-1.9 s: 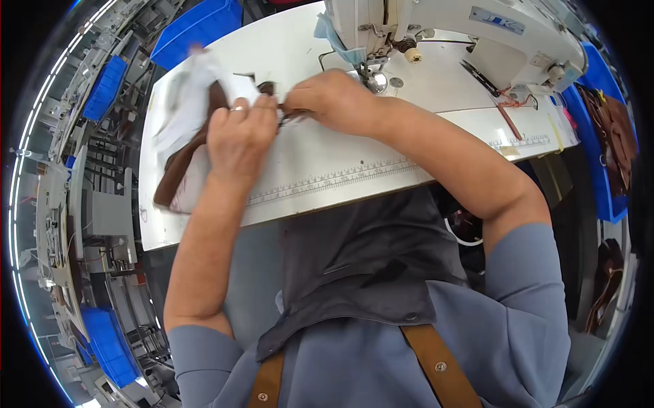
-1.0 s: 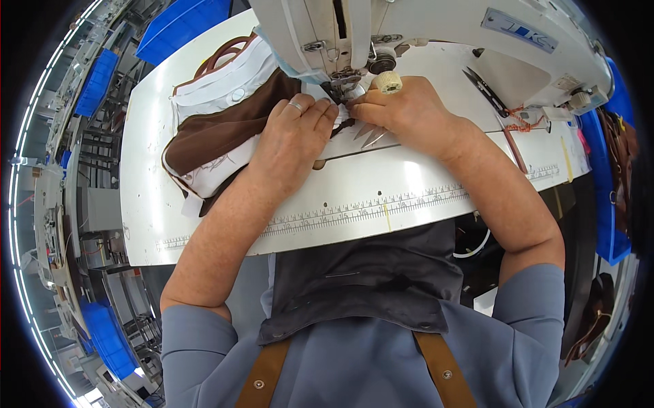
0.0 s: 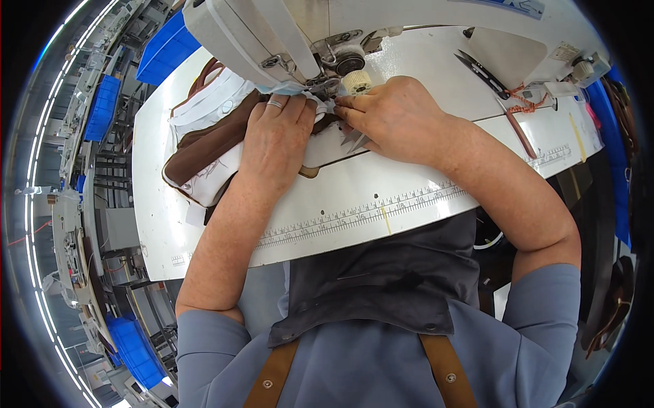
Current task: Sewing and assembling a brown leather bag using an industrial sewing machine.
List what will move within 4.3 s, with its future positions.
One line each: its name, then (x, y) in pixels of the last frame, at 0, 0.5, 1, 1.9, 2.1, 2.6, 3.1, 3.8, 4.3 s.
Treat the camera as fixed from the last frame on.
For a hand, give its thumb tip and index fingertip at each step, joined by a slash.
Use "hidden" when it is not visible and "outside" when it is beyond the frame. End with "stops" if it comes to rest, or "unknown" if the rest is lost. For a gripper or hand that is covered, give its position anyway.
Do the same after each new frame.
brown leather bag with white and brown lining: (215, 141) (214, 140) (214, 137) (216, 136) (215, 138) (215, 136) (216, 131) (224, 126) (187, 168)
thread snips with green and blue handle: (358, 141) (356, 136) (357, 132) (394, 52) (384, 77) (362, 130) (390, 73) (398, 69) (425, 75)
left hand: (303, 125)/(310, 106) (297, 125)/(312, 100) (299, 122)/(312, 99) (302, 124)/(312, 100) (307, 119)/(312, 104) (306, 116)/(308, 102) (304, 109)/(305, 101) (307, 106)/(307, 101) (248, 197)/(248, 197)
right hand: (363, 124)/(358, 116) (363, 130)/(360, 116) (360, 129)/(354, 108) (362, 45)/(357, 65) (359, 67)/(355, 73) (362, 121)/(353, 111) (359, 65)/(363, 66) (370, 62)/(373, 66) (413, 81)/(428, 69)

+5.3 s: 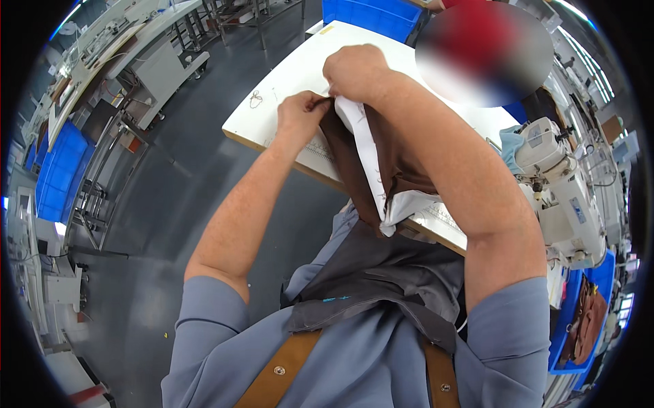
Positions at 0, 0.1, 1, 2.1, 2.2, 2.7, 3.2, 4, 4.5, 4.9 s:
brown leather bag with white and brown lining: (380, 163) (378, 144) (395, 140) (396, 139) (394, 135) (399, 129) (409, 130) (413, 150) (434, 158) (442, 137)
left hand: (326, 105)/(322, 105) (316, 76)/(309, 76) (414, 198)/(424, 188) (414, 169)/(420, 162) (413, 161)/(419, 155) (430, 150)/(426, 145) (443, 163)/(453, 138) (427, 150)/(436, 142) (460, 167)/(465, 166) (471, 169)/(471, 167)
right hand: (334, 92)/(336, 80) (338, 57)/(345, 49) (458, 168)/(451, 161) (445, 168)/(452, 157) (435, 161)/(444, 150) (445, 155)/(437, 148) (444, 156)/(443, 150) (453, 160)/(453, 154) (473, 194)/(474, 190) (410, 204)/(421, 178)

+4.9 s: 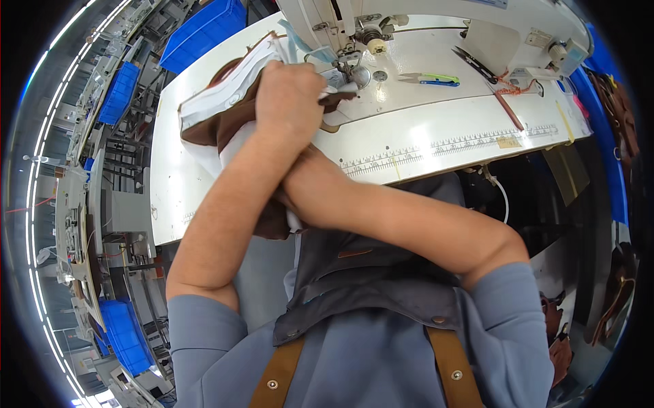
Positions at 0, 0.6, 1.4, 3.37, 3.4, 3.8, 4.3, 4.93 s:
brown leather bag with white and brown lining: (240, 117) (248, 117) (257, 99) (255, 98) (256, 98) (263, 98) (223, 184) (218, 202)
left hand: (310, 96)/(312, 94) (320, 108)/(326, 98) (336, 92)/(336, 87) (335, 89)/(335, 89) (335, 88)/(335, 88) (337, 89)/(336, 90) (308, 217)/(310, 200) (223, 220)/(228, 210)
right hand: (272, 194)/(262, 164) (348, 111)/(346, 101) (370, 93)/(371, 91) (375, 41)/(379, 69) (374, 42)/(379, 69) (381, 51)/(384, 67) (314, 167)/(328, 166) (282, 220)/(253, 191)

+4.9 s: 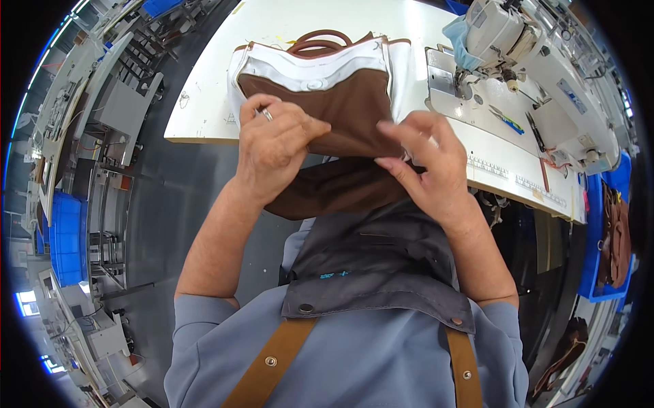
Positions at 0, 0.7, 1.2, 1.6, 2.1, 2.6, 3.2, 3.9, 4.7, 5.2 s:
brown leather bag with white and brown lining: (322, 112) (323, 102) (322, 95) (325, 95) (333, 139) (347, 154) (379, 176) (377, 171) (376, 170) (370, 169)
left hand: (301, 136)/(323, 127) (263, 145)/(261, 129) (249, 105)/(237, 103) (271, 101)/(266, 94) (292, 199)/(292, 196) (312, 217)/(311, 209) (405, 134)/(405, 114) (399, 117)/(402, 106) (387, 125)/(384, 116) (348, 147)/(325, 144)
right hand: (384, 164)/(391, 120) (402, 110)/(405, 113) (413, 108)/(424, 111) (368, 88)/(390, 80) (377, 63)/(390, 46) (411, 120)/(422, 95) (429, 163)/(444, 156) (430, 155)/(441, 149) unknown

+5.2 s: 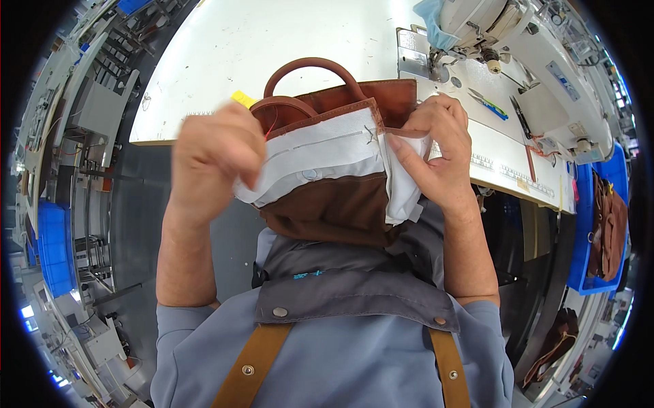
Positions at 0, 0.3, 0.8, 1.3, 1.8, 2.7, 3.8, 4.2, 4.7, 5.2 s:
brown leather bag with white and brown lining: (329, 163) (334, 165) (329, 159) (347, 188) (349, 199) (353, 200) (331, 192) (326, 195) (331, 200) (329, 193)
left hand: (279, 149)/(258, 146) (348, 126)/(346, 105) (346, 168)/(346, 172) (374, 229)/(368, 231) (361, 234)/(367, 234) (357, 222)/(365, 221) (81, 200)/(75, 166) (160, 225)/(152, 217) (312, 228)/(315, 226) (306, 239)/(302, 239)
right hand: (394, 141)/(406, 134) (395, 144)/(397, 120) (395, 152)/(394, 127) (396, 227)/(386, 225) (394, 230)/(385, 227) (379, 235)/(382, 235) (383, 232)/(395, 236) (394, 233)/(402, 233) (356, 243)/(339, 240) (331, 212)/(320, 220)

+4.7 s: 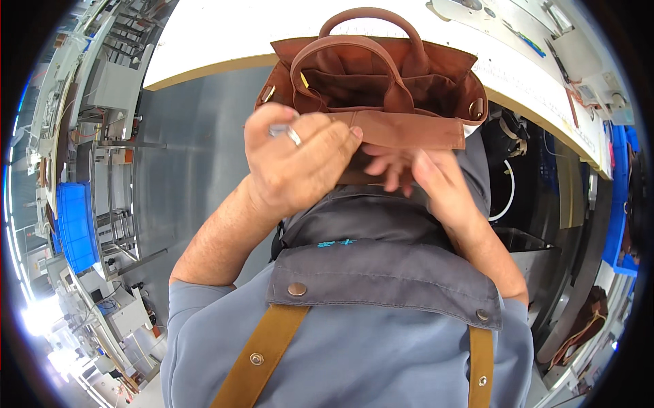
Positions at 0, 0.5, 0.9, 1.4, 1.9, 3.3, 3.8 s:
brown leather bag with white and brown lining: (370, 104) (367, 102) (369, 104) (370, 104) (370, 104) (357, 107) (357, 106)
left hand: (348, 139)/(351, 136) (340, 153)/(335, 153) (340, 148)/(339, 144) (340, 198)/(298, 184) (344, 167)/(325, 182) (264, 148)/(258, 135) (229, 111)/(232, 137)
right hand: (402, 154)/(380, 157) (371, 121)/(356, 137) (371, 123)/(353, 133) (374, 121)/(352, 136) (376, 122)/(359, 138) (385, 133)/(365, 136) (381, 132)/(362, 137)

